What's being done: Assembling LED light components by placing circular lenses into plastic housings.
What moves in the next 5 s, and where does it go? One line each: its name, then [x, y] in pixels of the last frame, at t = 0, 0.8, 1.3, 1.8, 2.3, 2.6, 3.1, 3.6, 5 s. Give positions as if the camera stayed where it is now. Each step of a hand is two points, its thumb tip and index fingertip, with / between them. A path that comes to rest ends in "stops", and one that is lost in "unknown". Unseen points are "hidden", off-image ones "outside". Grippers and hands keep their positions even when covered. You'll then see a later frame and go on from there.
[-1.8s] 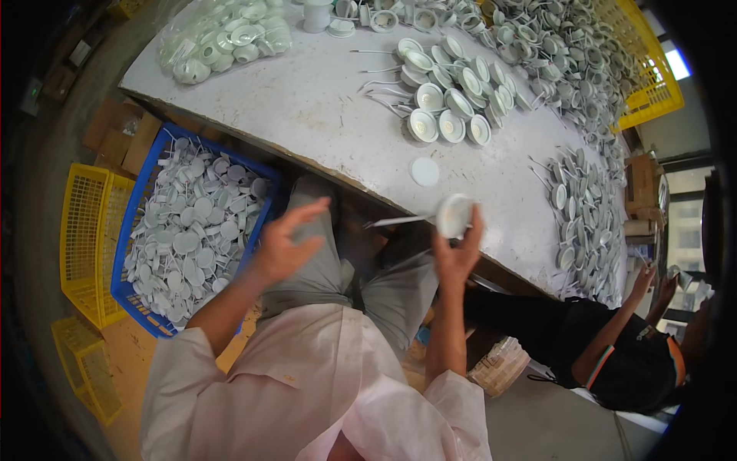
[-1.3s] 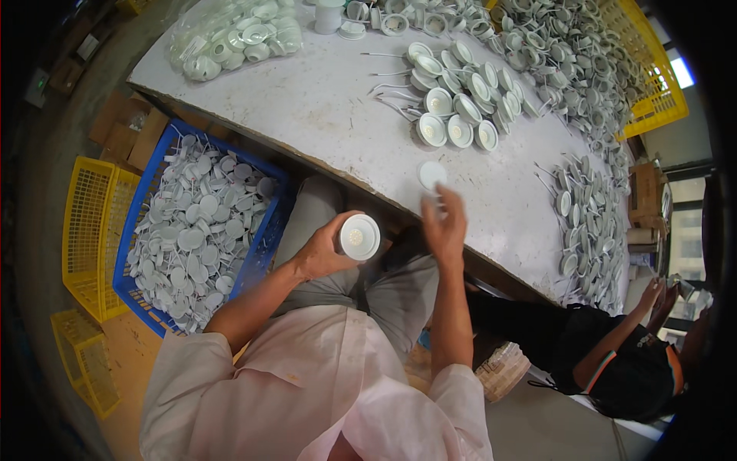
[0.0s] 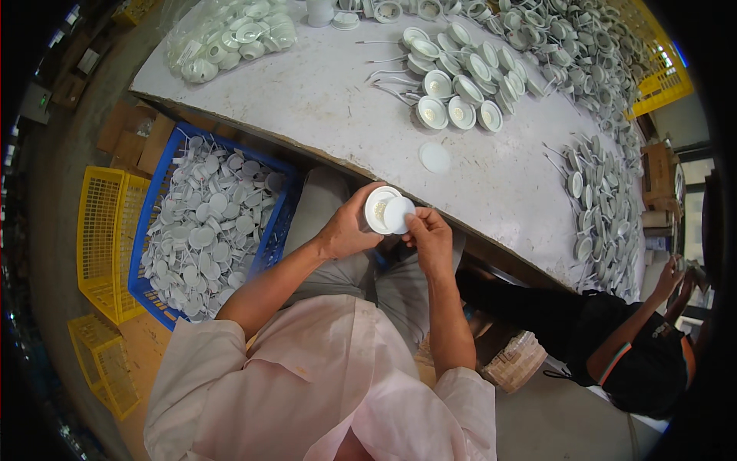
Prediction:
white LED housing with wire: [383, 210] [380, 217] [366, 215] hidden hidden hidden hidden hidden hidden
round frosted lens: [398, 214] [380, 217] [367, 215] hidden hidden hidden hidden hidden hidden
white LED housing with wire: hidden hidden hidden [536, 199] [536, 199] [539, 196] [514, 188] [429, 196] [387, 200]
round frosted lens: [434, 158] [434, 158] [434, 158] [434, 158] [434, 158] [434, 158] [434, 158] [434, 158] [442, 182]
left hand: [385, 237]/[384, 187] [379, 225]/[380, 194] [368, 218]/[369, 194] [210, 223]/[206, 213] [205, 240]/[197, 231] [253, 231]/[253, 222] [361, 238]/[366, 212] [430, 229]/[428, 170] [390, 227]/[380, 181]
right hand: [408, 215]/[409, 214] [389, 217]/[398, 220] [381, 215]/[390, 222] [471, 206]/[478, 205] [517, 207]/[546, 215] [524, 195]/[551, 208] [497, 195]/[537, 191] [419, 212]/[461, 193] [449, 189]/[447, 190]

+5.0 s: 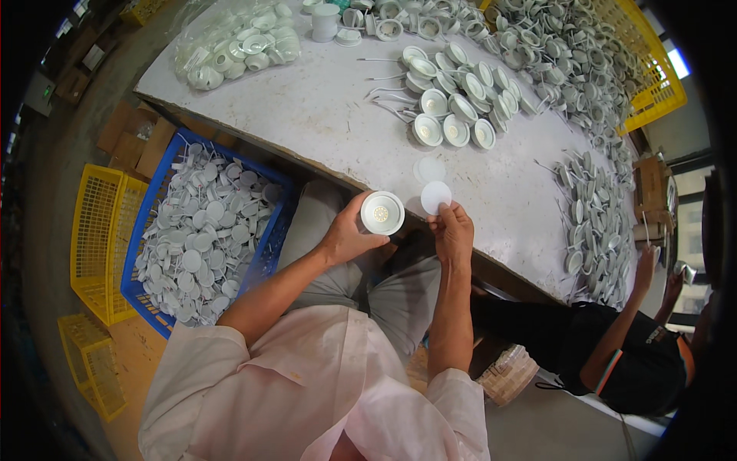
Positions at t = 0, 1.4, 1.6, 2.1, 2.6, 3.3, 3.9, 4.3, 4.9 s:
white LED housing with wire: [382, 213] [385, 223] [384, 226] [314, 210] hidden hidden hidden hidden hidden
round frosted lens: [435, 197] [385, 221] [384, 225] [314, 210] hidden hidden hidden hidden hidden
left hand: [384, 239]/[376, 194] [381, 228]/[382, 202] [379, 229]/[380, 205] [319, 213]/[308, 197] [194, 248]/[191, 246] [313, 51]/[298, 11] [321, 41]/[339, 18] [322, 38]/[336, 19] [319, 31]/[330, 10]
right hand: [442, 203]/[440, 205] [392, 247]/[389, 228] [390, 246]/[387, 231] [411, 221]/[418, 204] [429, 186]/[449, 167] [382, 195]/[391, 168] [381, 195]/[382, 181] stops

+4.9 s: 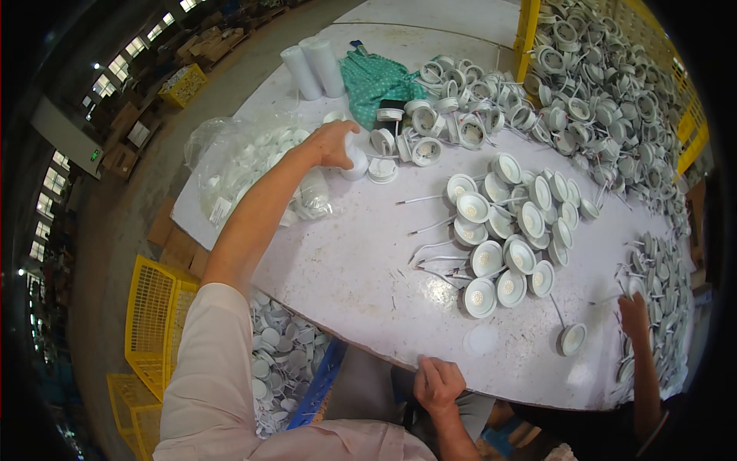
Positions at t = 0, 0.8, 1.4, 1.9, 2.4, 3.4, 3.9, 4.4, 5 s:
stack of white lenses: [350, 149] [442, 313] [485, 334] [486, 345] [486, 358] stops
white LED housing with wire: [572, 339] [572, 339] [572, 339] [574, 339] [529, 431] [428, 413] [421, 403] [417, 401] [415, 396]
round frosted lens: hidden hidden hidden hidden hidden [492, 337] [509, 367] [445, 412] [445, 405]
left hand: [347, 166]/[355, 133] [436, 337]/[456, 296] [478, 348]/[498, 316] [484, 375]/[512, 334] [493, 456]/[521, 423] [427, 431]/[432, 408] [424, 427]/[427, 401] [437, 419]/[432, 401] [428, 413]/[427, 398]
right hand: [426, 367]/[424, 359] [440, 325]/[435, 312] [525, 357]/[550, 348] [560, 345]/[594, 334] [518, 437]/[562, 419] [479, 353]/[505, 327] [494, 380]/[524, 349] [434, 425]/[455, 397] [455, 407]/[451, 408]

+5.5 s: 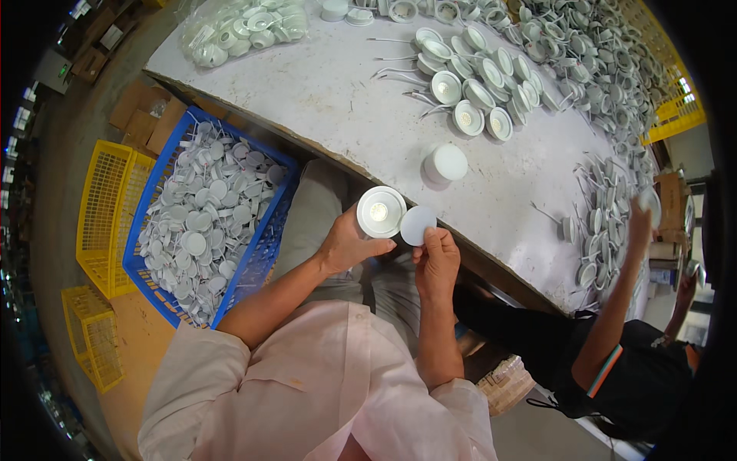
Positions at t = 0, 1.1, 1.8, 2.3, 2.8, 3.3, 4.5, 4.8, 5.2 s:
white LED housing with wire: [381, 212] [386, 224] [312, 209] [247, 235] hidden hidden hidden hidden hidden
round frosted lens: [418, 226] [386, 223] [312, 209] [247, 235] hidden hidden hidden hidden hidden
white LED housing with wire: [569, 229] [569, 229] [569, 229] [570, 223] [559, 250] [408, 219] [373, 229] [374, 226] [378, 231]
round frosted lens: hidden hidden hidden hidden hidden hidden [455, 165] [472, 173] [457, 172]
left hand: [391, 244]/[389, 209] [391, 235]/[387, 216] [308, 204]/[315, 204] [249, 238]/[251, 234] [184, 205]/[176, 203] [393, 248]/[410, 196] [377, 256]/[379, 213] stops
right hand: [428, 231]/[425, 234] [399, 226]/[405, 227] [473, 230]/[487, 227] [567, 215]/[578, 224] [548, 244]/[573, 246] [398, 239]/[436, 206] [471, 170]/[466, 184] [477, 187]/[474, 193] [468, 180]/[463, 187]

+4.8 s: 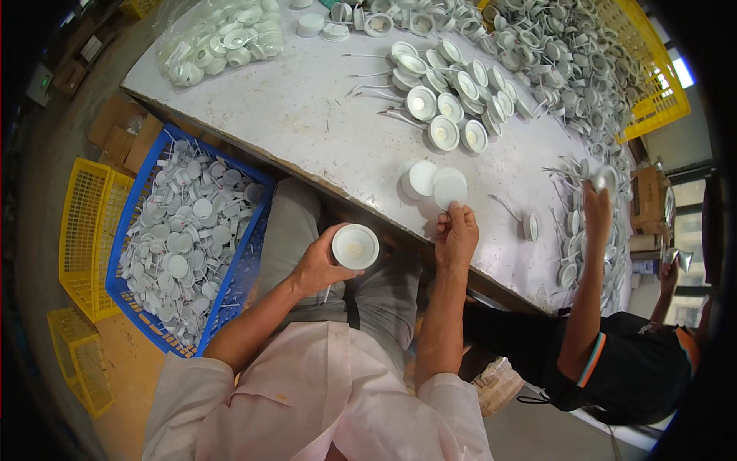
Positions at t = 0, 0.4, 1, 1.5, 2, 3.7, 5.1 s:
white LED housing with wire: [355, 247] [359, 251] [374, 237] [375, 242] [370, 243] hidden hidden
round frosted lens: [449, 188] [434, 187] [422, 233] [377, 242] [368, 241] hidden hidden
white LED housing with wire: hidden hidden hidden hidden hidden [536, 251] [387, 256]
left hand: [358, 274]/[356, 231] [359, 275]/[358, 233] [371, 262]/[368, 214] [373, 265]/[372, 217] [366, 251]/[366, 218] [194, 219]/[193, 215] [384, 280]/[392, 234]
right hand: [455, 201]/[451, 207] [445, 194]/[441, 202] [426, 236]/[429, 234] [384, 243]/[394, 245] [374, 243]/[389, 245] [484, 265]/[484, 266] [401, 283]/[418, 244]

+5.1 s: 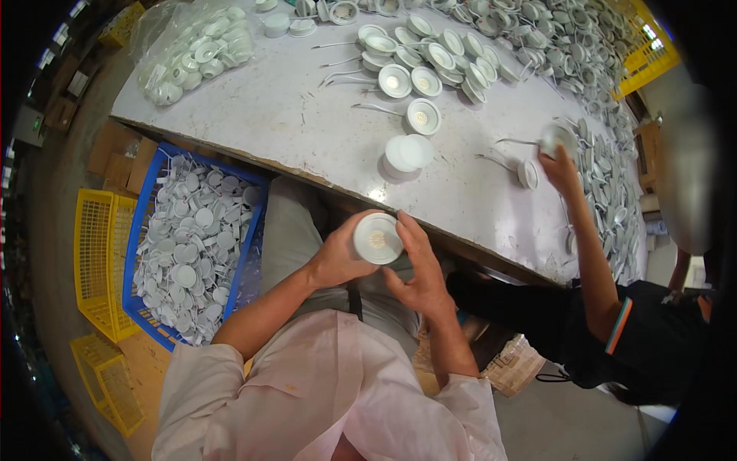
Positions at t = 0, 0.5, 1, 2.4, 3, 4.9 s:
white LED housing with wire: [378, 239] [354, 246] [358, 227] [366, 234] [365, 239] hidden
round frosted lens: [417, 151] [416, 152] [419, 189] [360, 233] [359, 238] hidden
left hand: [377, 263]/[380, 216] [358, 270]/[353, 226] [360, 253]/[354, 208] [364, 237]/[365, 211] [363, 235]/[365, 220] [207, 233]/[205, 226]
right hand: [395, 266]/[405, 222] [432, 151]/[432, 163] [433, 198]/[430, 197] [383, 258]/[375, 244] [382, 261]/[373, 251] [507, 222]/[526, 223]

